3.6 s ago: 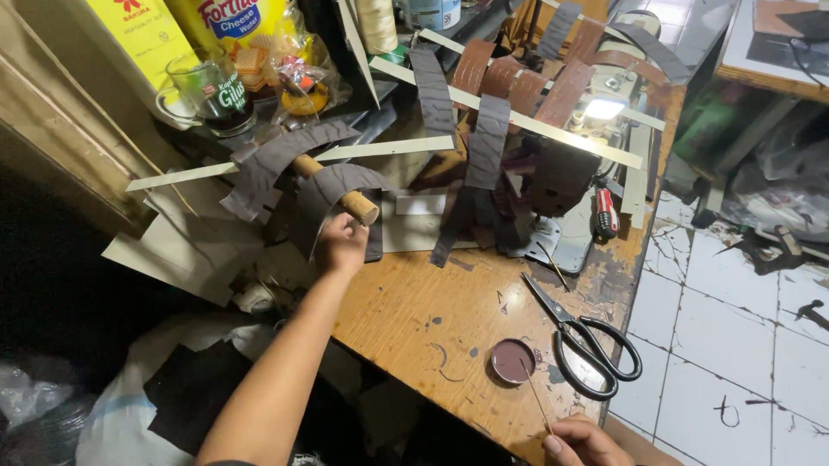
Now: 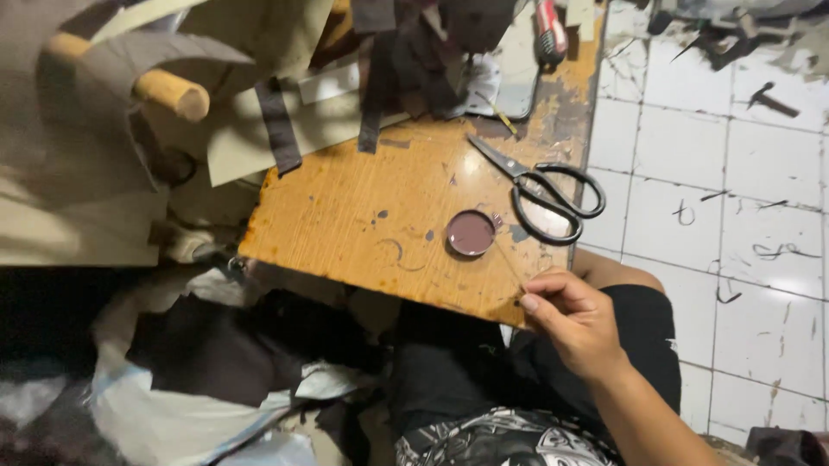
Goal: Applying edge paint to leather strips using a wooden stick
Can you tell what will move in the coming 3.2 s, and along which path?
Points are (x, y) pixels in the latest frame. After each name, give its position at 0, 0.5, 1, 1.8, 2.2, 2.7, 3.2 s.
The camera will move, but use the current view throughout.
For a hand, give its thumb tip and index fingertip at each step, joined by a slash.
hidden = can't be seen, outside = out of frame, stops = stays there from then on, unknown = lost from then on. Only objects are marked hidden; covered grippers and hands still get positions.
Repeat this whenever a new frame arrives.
thin wooden stick: (510, 269) (517, 263) (524, 255) (512, 212) (538, 182) (511, 133) (486, 200)
right hand: (527, 301)/(526, 290) (521, 293)/(529, 283) (530, 281)/(536, 269) (530, 233)/(534, 227) (555, 198)/(555, 190) (544, 151)/(534, 147) (515, 233)/(513, 224)

